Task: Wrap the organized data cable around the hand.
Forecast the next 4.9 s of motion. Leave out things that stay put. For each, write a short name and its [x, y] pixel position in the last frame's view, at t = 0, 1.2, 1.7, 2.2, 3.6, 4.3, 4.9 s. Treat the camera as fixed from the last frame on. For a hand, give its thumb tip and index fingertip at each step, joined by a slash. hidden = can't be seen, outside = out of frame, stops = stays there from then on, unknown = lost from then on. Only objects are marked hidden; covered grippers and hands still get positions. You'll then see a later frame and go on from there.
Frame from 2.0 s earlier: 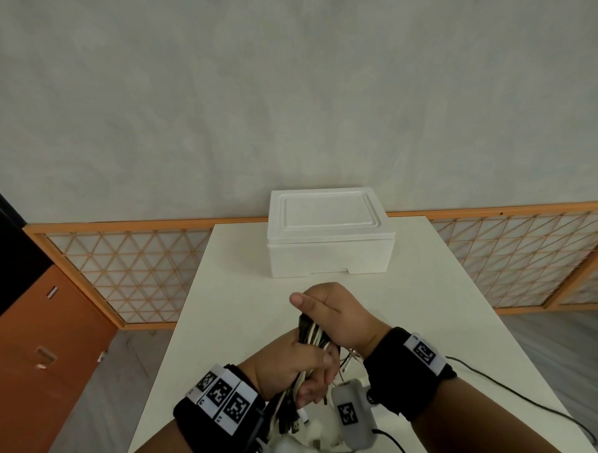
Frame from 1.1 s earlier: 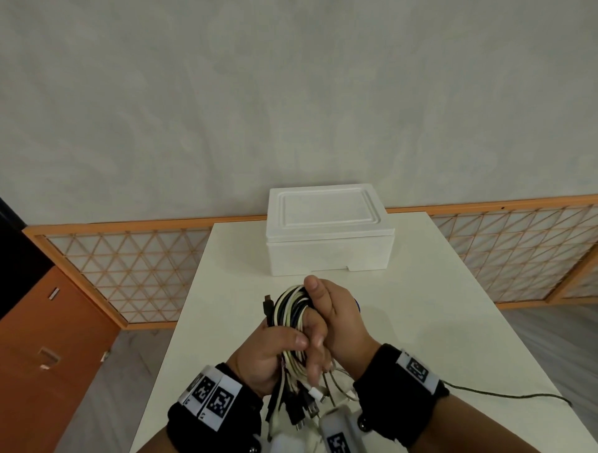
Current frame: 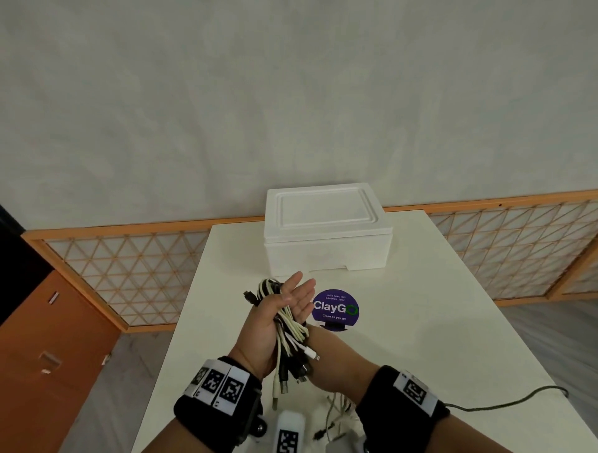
bundle of black and white data cables: [285, 332] [284, 352] [292, 346] [293, 349] [270, 324] [287, 352] [288, 338]
left hand: [292, 300]/[305, 273] [287, 321]/[308, 361] [324, 354]/[325, 357] [316, 346]/[316, 344] [286, 303]/[293, 310] [315, 359]/[304, 360] [300, 336]/[297, 335]
right hand: [294, 348]/[283, 347] [299, 326]/[295, 326] [291, 335]/[287, 315] [292, 286]/[292, 309] [312, 366]/[313, 365] [288, 317]/[285, 310] [308, 338]/[302, 323]

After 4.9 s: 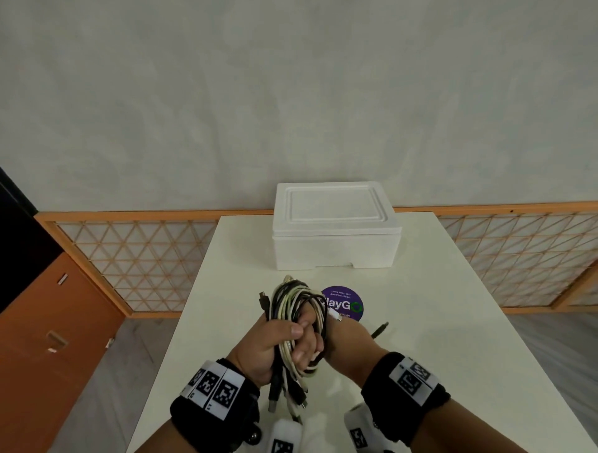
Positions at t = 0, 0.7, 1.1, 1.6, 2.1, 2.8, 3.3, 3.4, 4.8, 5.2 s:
bundle of black and white data cables: [295, 329] [284, 325] [296, 344] [302, 346] [301, 345] [310, 347] [308, 340] [302, 337] [297, 332] [300, 340]
left hand: [309, 327]/[305, 326] [306, 307]/[311, 284] [286, 298]/[328, 300] [280, 317]/[333, 370] [279, 297]/[326, 355] [326, 349]/[326, 355] [311, 341]/[301, 347] [307, 332]/[296, 341] [298, 330]/[289, 349] [300, 327]/[290, 349]
right hand: [314, 331]/[308, 316] [309, 350]/[312, 361] [279, 367]/[285, 316] [287, 361]/[279, 309] [282, 335]/[295, 310] [303, 285]/[320, 315] [303, 304]/[303, 313] [303, 312]/[294, 307] [303, 331]/[297, 338] [306, 351]/[304, 331]

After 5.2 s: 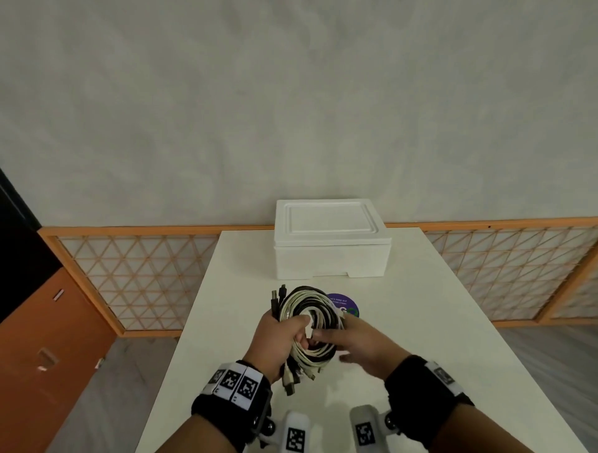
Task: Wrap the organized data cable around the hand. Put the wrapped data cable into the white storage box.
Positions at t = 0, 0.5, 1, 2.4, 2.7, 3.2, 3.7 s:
bundle of black and white data cables: [306, 329] [324, 327] [333, 318] [327, 308] [316, 317] [326, 318] [321, 328]
left hand: [305, 318]/[298, 335] [327, 323]/[328, 327] [340, 312]/[339, 317] [324, 299]/[330, 297] [305, 306]/[309, 302] [315, 309]/[316, 305] [317, 313]/[312, 312]
right hand: [312, 336]/[309, 322] [329, 321]/[320, 307] [335, 311]/[324, 307] [329, 313]/[321, 304] [333, 315]/[347, 263] [328, 311]/[332, 307] [329, 319]/[317, 263]

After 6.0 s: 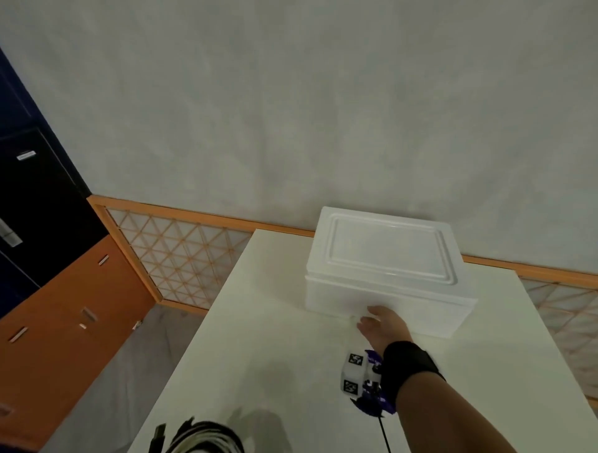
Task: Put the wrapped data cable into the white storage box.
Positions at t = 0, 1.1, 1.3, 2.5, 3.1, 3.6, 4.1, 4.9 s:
bundle of black and white data cables: [201, 441] [354, 396] [353, 348] [354, 337] [352, 351] [356, 340] [356, 340] hidden
white storage box drawer: [385, 308] [383, 359] [383, 359] [383, 359] [383, 359] [383, 359] [383, 359] [381, 300]
left hand: outside [355, 378]/[352, 370] [354, 345]/[352, 322] [343, 337]/[340, 327] [340, 340]/[328, 345] [316, 328]/[315, 329] [298, 391]/[308, 401] [316, 263]/[336, 277]
right hand: [368, 313]/[366, 311] [354, 381]/[353, 353] [357, 328]/[354, 308] [343, 334]/[339, 315] [341, 356]/[331, 337] [379, 291]/[376, 276] [511, 401]/[475, 418] [474, 296]/[442, 309]

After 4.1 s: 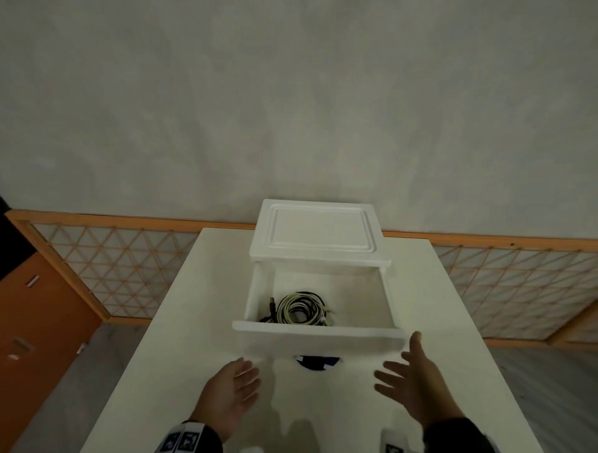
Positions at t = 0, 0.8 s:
white storage box drawer: [319, 322] [319, 276]
left hand: [248, 359]/[258, 367] [257, 248]/[278, 260]
right hand: [411, 330]/[394, 353] [387, 258]/[369, 275]

